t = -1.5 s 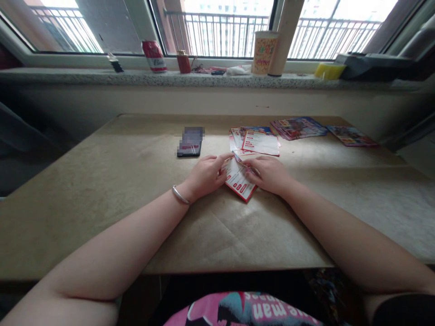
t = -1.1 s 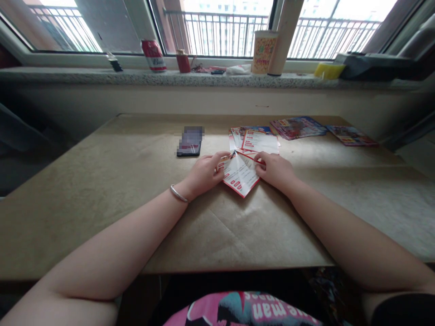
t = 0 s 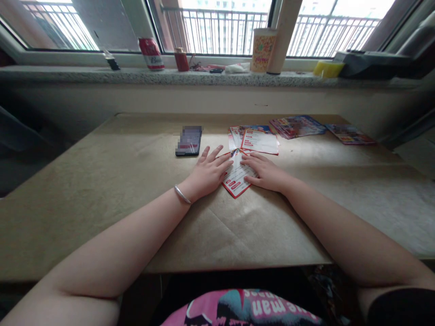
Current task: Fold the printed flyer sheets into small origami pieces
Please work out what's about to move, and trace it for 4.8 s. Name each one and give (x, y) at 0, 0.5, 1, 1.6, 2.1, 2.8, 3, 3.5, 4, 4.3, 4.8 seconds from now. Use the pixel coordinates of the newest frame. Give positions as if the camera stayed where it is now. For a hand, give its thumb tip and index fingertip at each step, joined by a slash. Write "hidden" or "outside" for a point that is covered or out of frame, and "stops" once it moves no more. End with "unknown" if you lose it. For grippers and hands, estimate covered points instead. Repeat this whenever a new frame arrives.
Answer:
folded red-and-white printed flyer: (237, 175) (239, 175) (240, 173) (241, 174) (239, 172) (237, 169) (236, 167) (234, 165) stops
left hand: (227, 173)/(235, 164) (229, 177)/(234, 168) (229, 177)/(235, 173) (234, 207)/(244, 179) (234, 193)/(235, 187) (222, 181)/(231, 182) (220, 176)/(229, 175) (220, 173)/(222, 174) (221, 173)/(219, 173) (220, 171)/(223, 168) (230, 178)/(231, 176)
right hand: (245, 178)/(241, 164) (249, 174)/(244, 161) (256, 166)/(250, 164) (253, 181)/(247, 172) (255, 182)/(248, 173) (251, 181)/(246, 175) (251, 181)/(245, 177) (251, 181)/(244, 179) (248, 179)/(239, 179) (247, 179)/(239, 180) (246, 175)/(238, 177)

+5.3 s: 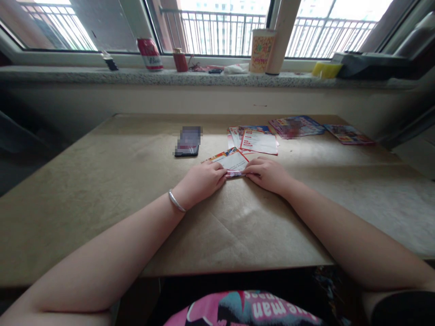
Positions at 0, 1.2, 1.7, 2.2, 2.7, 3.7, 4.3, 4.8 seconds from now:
left hand: (228, 177)/(227, 175) (228, 174)/(225, 172) (225, 171)/(228, 167) (226, 176)/(229, 166) (230, 178)/(232, 167) (234, 182)/(238, 168) stops
right hand: (246, 175)/(241, 176) (247, 173)/(244, 174) (251, 169)/(246, 170) (250, 168)/(244, 170) (250, 169)/(244, 171) (250, 170)/(242, 171) (255, 170)/(249, 172) (261, 169)/(255, 172)

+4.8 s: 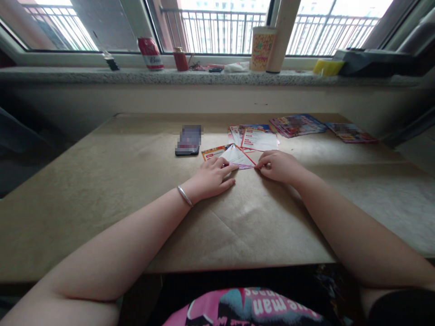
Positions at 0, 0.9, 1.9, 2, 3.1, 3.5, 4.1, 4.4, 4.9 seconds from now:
left hand: (235, 181)/(239, 167) (235, 181)/(238, 166) (234, 181)/(238, 171) (233, 180)/(236, 172) (213, 173)/(209, 179) (222, 170)/(220, 170) (229, 171)/(226, 174) (233, 172)/(228, 175) (226, 167)/(223, 170)
right hand: (261, 168)/(256, 170) (250, 171)/(243, 171) (247, 171)/(241, 171) (248, 171)/(241, 171) (249, 171)/(241, 172) (246, 170)/(241, 171) (242, 171)/(240, 172) (241, 174)/(239, 175) (250, 170)/(249, 170)

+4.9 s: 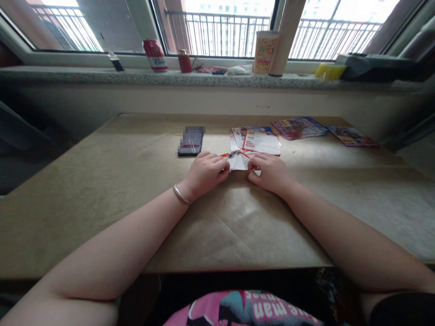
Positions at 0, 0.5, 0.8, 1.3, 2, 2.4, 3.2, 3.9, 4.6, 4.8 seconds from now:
folded red-and-white printed flyer: (238, 160) (240, 159) (240, 159) (238, 160) (235, 162) (238, 162) (241, 161) (242, 163) (242, 170) (241, 170)
left hand: (228, 169)/(225, 172) (225, 166)/(223, 169) (225, 168)/(223, 170) (223, 171)/(223, 173) (234, 176)/(230, 177) (230, 171)/(227, 174) (226, 169)/(224, 172) (226, 171)/(224, 172) stops
right hand: (252, 172)/(251, 172) (263, 166)/(261, 167) (264, 166)/(262, 166) (262, 165)/(261, 164) (242, 175)/(242, 177) (248, 173)/(247, 176) (260, 171)/(260, 173) (265, 172)/(266, 173) (261, 165)/(252, 161) (260, 168)/(250, 159)

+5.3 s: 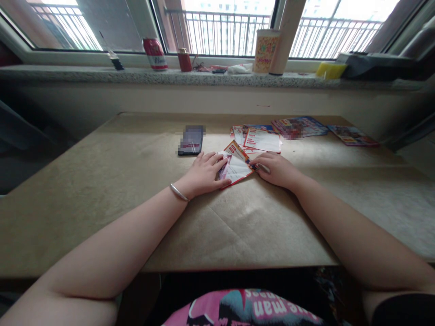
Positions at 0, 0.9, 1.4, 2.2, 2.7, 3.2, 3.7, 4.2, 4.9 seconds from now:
folded red-and-white printed flyer: (237, 165) (241, 167) (246, 165) (251, 167) (254, 168) (252, 168) (251, 169) (253, 169) (258, 167)
left hand: (231, 181)/(230, 160) (233, 186)/(238, 174) (231, 177)/(237, 178) (230, 181)/(240, 171) (233, 185)/(244, 172) (237, 186)/(245, 174) (236, 185)/(243, 175) (233, 183)/(240, 174) (236, 183)/(247, 176)
right hand: (259, 171)/(248, 167) (256, 175)/(252, 178) (254, 175)/(257, 179) (256, 167)/(260, 169) (263, 164)/(263, 164) (252, 169)/(254, 170) (253, 169)/(257, 171) (255, 169)/(261, 171) (250, 169)/(254, 171)

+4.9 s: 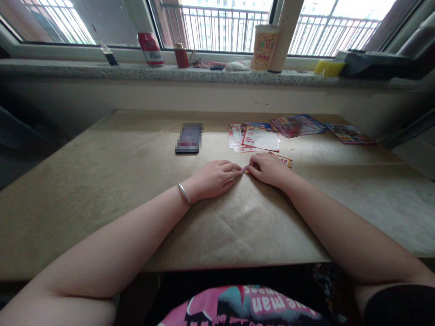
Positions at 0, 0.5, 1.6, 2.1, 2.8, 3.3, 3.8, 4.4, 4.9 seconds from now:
folded red-and-white printed flyer: (257, 165) (257, 166) (257, 167) (255, 166) (246, 167) (240, 161) stops
left hand: (235, 182)/(245, 174) (238, 185)/(245, 172) (238, 182)/(243, 174) (230, 175)/(235, 172) (233, 180)/(239, 175) (233, 177)/(237, 178) (230, 175)/(240, 176) (229, 175)/(236, 177) (230, 175)/(237, 179)
right hand: (248, 168)/(252, 169) (249, 168)/(254, 170) (250, 168)/(255, 170) (249, 167)/(253, 170) (240, 174)/(242, 169) (243, 171)/(241, 170) (244, 171)/(242, 171) (244, 173)/(239, 175) (244, 173)/(239, 175)

